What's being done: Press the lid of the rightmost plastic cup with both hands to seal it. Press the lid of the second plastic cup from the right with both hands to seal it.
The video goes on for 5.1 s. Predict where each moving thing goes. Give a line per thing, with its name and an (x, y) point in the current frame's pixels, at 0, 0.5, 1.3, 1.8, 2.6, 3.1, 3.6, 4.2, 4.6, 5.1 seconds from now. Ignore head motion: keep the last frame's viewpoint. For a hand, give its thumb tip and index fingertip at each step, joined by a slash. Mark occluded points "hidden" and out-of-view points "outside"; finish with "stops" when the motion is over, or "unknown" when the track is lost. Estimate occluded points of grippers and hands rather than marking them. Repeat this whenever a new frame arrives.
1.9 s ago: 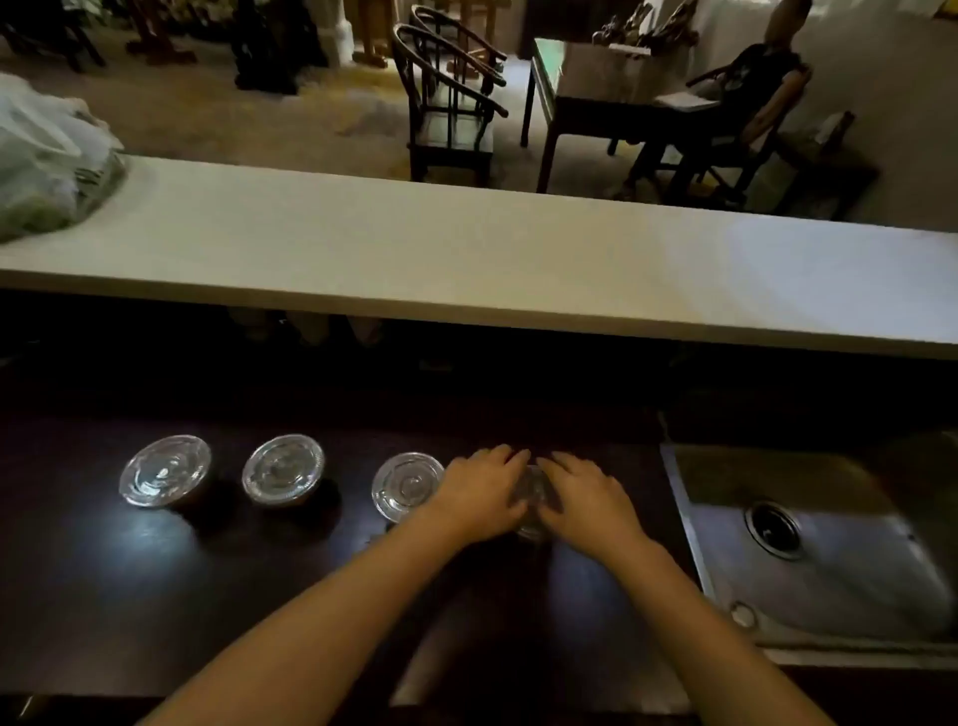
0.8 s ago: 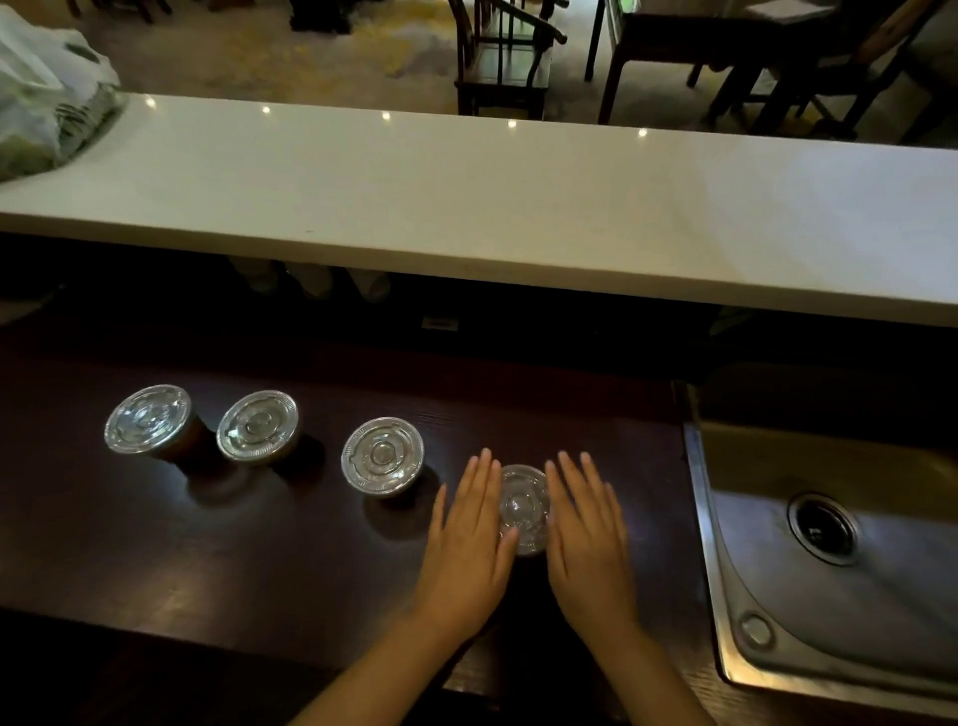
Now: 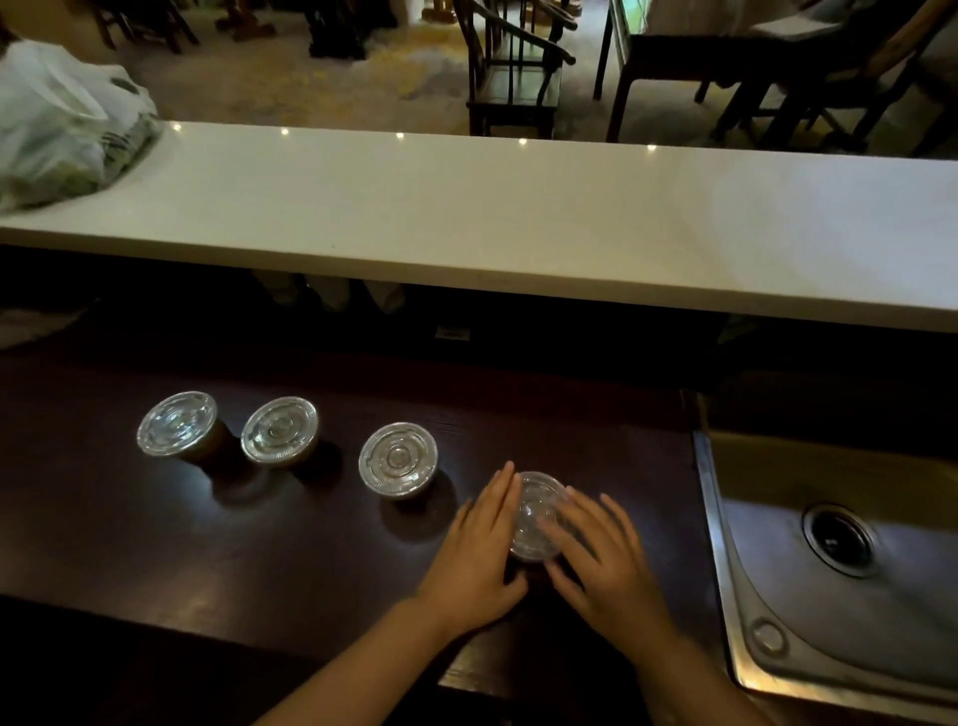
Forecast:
lidded plastic cup of yellow-orange drink: (536, 518) (534, 511) (559, 483) (533, 533) (562, 470) (548, 489) stops
left hand: (533, 565)/(518, 470) (519, 540)/(507, 520) (536, 523)/(552, 455) (519, 585)/(549, 515) (497, 512)/(550, 525) (468, 518)/(532, 529) (390, 456)/(381, 406) (393, 509)/(400, 464) (367, 479)/(375, 431) (384, 518)/(381, 463)
right hand: (547, 559)/(537, 510) (554, 527)/(551, 526) (587, 502)/(585, 486) (554, 550)/(544, 534) (582, 494)/(566, 473) (557, 548)/(549, 511) (413, 451)/(410, 406) (406, 504)/(414, 458) (413, 524)/(426, 501) (400, 512)/(418, 468)

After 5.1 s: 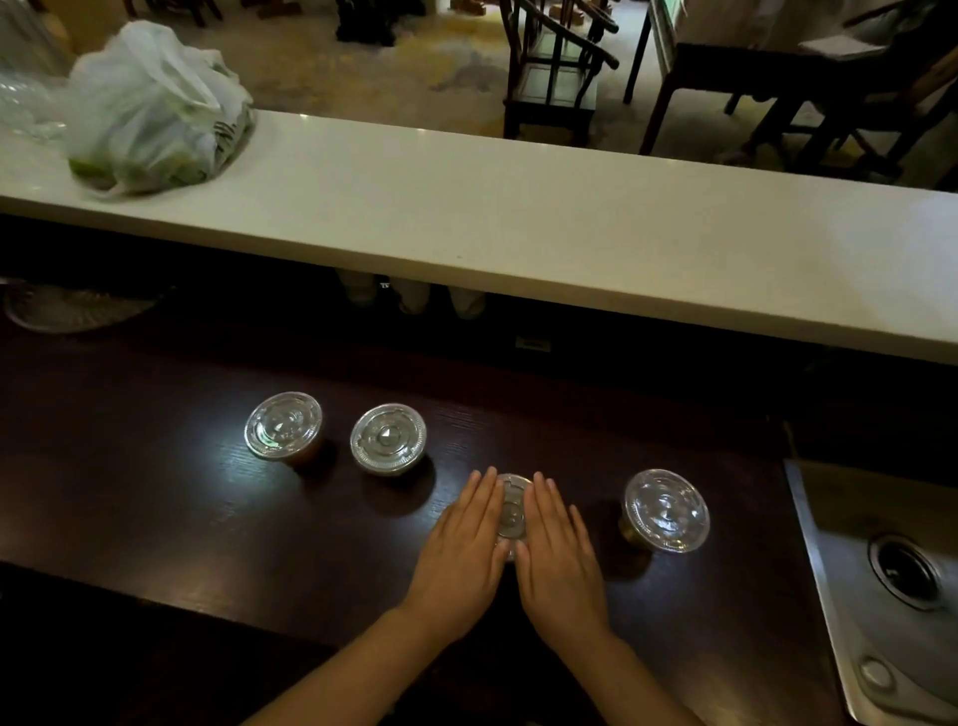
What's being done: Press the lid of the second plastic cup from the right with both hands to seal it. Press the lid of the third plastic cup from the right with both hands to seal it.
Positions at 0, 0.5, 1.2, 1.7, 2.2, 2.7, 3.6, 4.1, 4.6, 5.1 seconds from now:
lidded plastic cup of reddish-brown drink: (513, 516) (513, 516) (507, 490) (514, 445) (497, 498) (517, 450) (523, 493) stops
left hand: (504, 536)/(496, 479) (508, 556)/(504, 476) (498, 526)/(502, 522) (451, 468)/(476, 425) (495, 540)/(512, 478) (476, 504)/(488, 451) (448, 513)/(515, 532) (440, 516)/(493, 523) (384, 442)/(378, 393) (364, 501)/(372, 449)
right hand: (520, 530)/(529, 485) (526, 576)/(516, 523) (521, 500)/(519, 492) (553, 458)/(557, 440) (506, 527)/(496, 510) (556, 460)/(553, 444) (530, 541)/(523, 515) (527, 541)/(520, 516) (407, 439)/(409, 393) (375, 499)/(403, 447)

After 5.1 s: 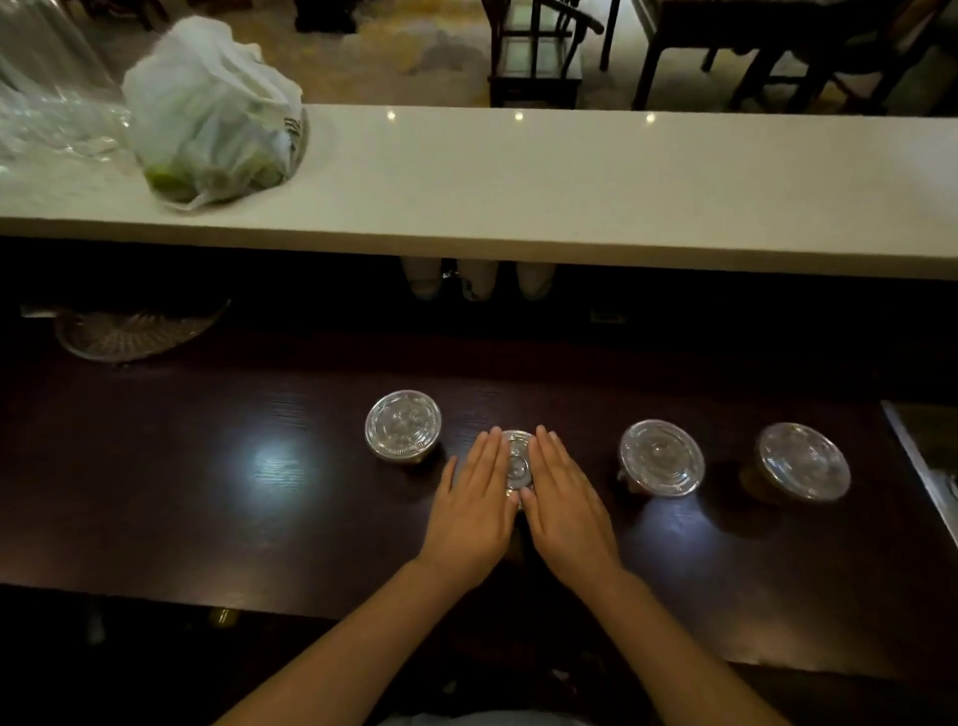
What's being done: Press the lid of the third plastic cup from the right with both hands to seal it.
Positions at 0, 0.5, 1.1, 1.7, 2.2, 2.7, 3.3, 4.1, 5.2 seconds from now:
lidded plastic cup of dark green drink: (518, 466) (518, 466) (518, 466) (518, 466) (519, 460) (529, 397) (500, 467) (525, 417) (519, 447)
left hand: (513, 489)/(501, 438) (507, 490)/(516, 434) (512, 501)/(488, 453) (512, 517)/(494, 452) (484, 491)/(499, 494) (473, 428)/(484, 396) (482, 498)/(509, 432) (504, 478)/(504, 451) (471, 481)/(521, 470)
right hand: (524, 486)/(533, 431) (528, 498)/(544, 459) (525, 492)/(517, 441) (534, 506)/(522, 490) (541, 456)/(534, 446) (567, 403)/(567, 383) (527, 484)/(522, 475) (564, 406)/(557, 391) (548, 482)/(535, 471)

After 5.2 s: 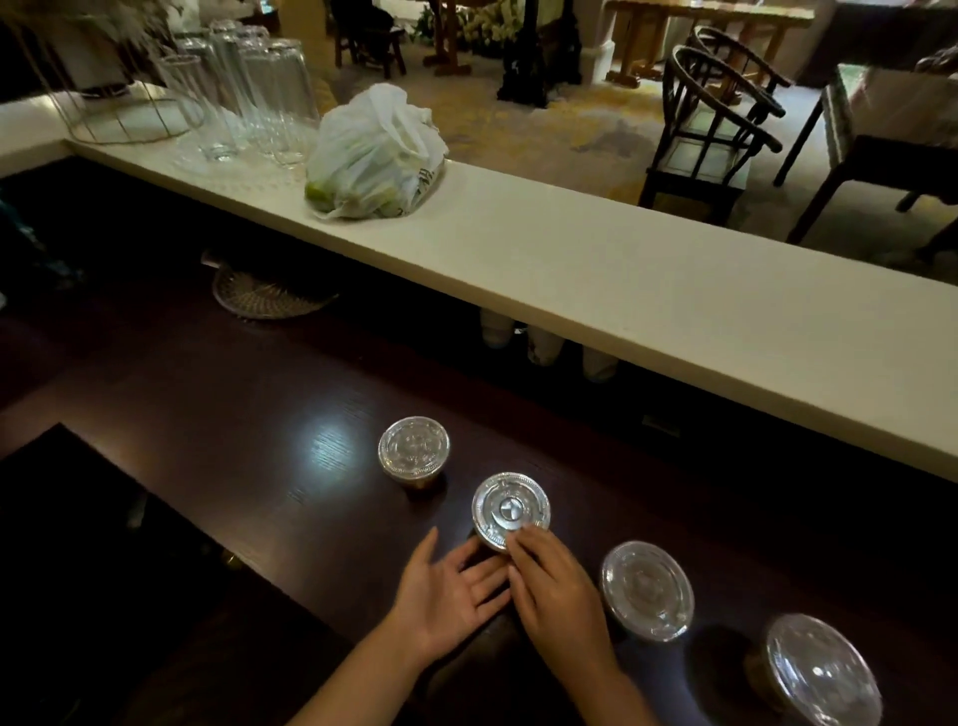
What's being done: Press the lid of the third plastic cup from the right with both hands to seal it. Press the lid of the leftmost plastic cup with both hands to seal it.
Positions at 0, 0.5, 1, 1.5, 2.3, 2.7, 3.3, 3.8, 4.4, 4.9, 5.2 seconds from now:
lidded plastic cup of amber-brown drink: (415, 454) (415, 454) (415, 454) (415, 454) (415, 454) (415, 454) (399, 461) (403, 382) (362, 417) (352, 453) (381, 429)
left hand: (448, 524)/(498, 535) (385, 451)/(409, 444) (405, 449)/(427, 413) (405, 452)/(427, 415) (376, 471)/(404, 428) (369, 501)/(403, 431) (367, 474)/(372, 453) (329, 381)/(355, 373) (296, 440)/(351, 388) (284, 471)/(341, 432) (307, 453)/(344, 407)
right hand: (513, 557)/(510, 542) (463, 482)/(463, 465) (410, 441)/(447, 414) (402, 445)/(445, 419) (394, 480)/(422, 444) (382, 521)/(394, 464) (404, 487)/(392, 473) (428, 404)/(431, 387) (386, 444)/(381, 434) (377, 475)/(376, 465) (416, 448)/(416, 441)

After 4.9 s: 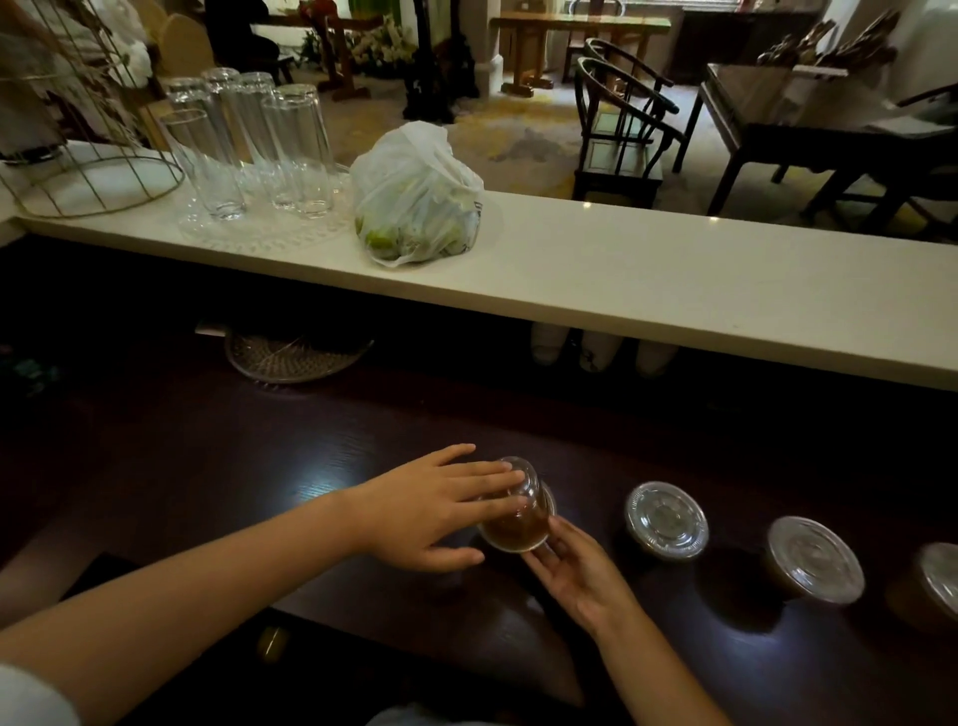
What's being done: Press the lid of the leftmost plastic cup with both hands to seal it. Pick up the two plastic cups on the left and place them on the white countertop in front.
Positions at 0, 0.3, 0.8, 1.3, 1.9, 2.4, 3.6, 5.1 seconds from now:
lidded plastic cup of dark green drink: (663, 524) (663, 524) (663, 524) (663, 524) (663, 524) (663, 524) (716, 236) (700, 227)
lidded plastic cup of amber-brown drink: (515, 506) (535, 473) (568, 447) (562, 482) (568, 482) (571, 484) (621, 233) (605, 209)
left hand: (484, 543)/(525, 488) (502, 518)/(516, 461) (505, 467)/(546, 493) (495, 492)/(542, 501) (510, 493)/(539, 503) (567, 523)/(599, 444) (645, 233)/(652, 170) (668, 235)/(653, 204)
right hand: (541, 522)/(528, 512) (565, 485)/(563, 477) (584, 453)/(583, 448) (576, 512)/(569, 507) (573, 550)/(565, 501) (633, 553)/(635, 471) (707, 233)/(709, 177) (701, 244)/(715, 227)

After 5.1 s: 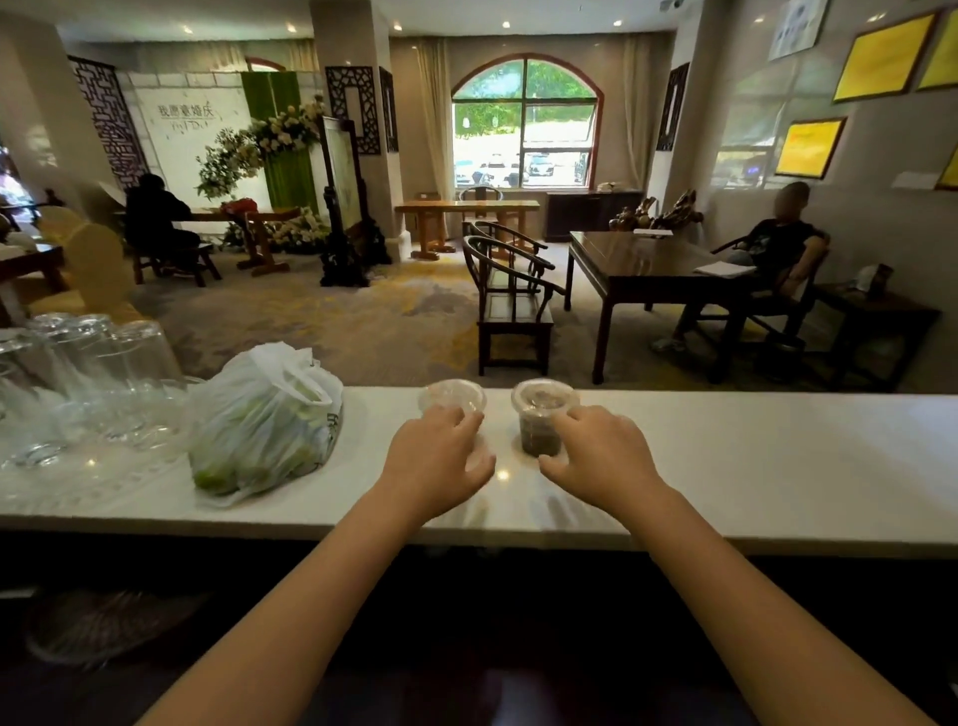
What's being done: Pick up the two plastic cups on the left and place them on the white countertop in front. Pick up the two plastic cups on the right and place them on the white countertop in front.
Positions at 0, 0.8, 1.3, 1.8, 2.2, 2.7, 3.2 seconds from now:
lidded plastic cup of yellow-orange drink: outside outside outside outside (793, 509) (692, 432) (676, 433)
lidded plastic cup of reddish-brown drink: outside outside outside outside (749, 494) (655, 429) (640, 426)
left hand: (497, 450)/(483, 415) outside/(713, 695) outside outside/(751, 673) (778, 509)/(760, 416) (683, 431)/(663, 375) (655, 417)/(642, 395)
right hand: (531, 452)/(545, 430) (802, 724)/(789, 653) outside outside/(829, 692) (858, 532)/(806, 441) (701, 429)/(690, 379) (681, 423)/(673, 388)

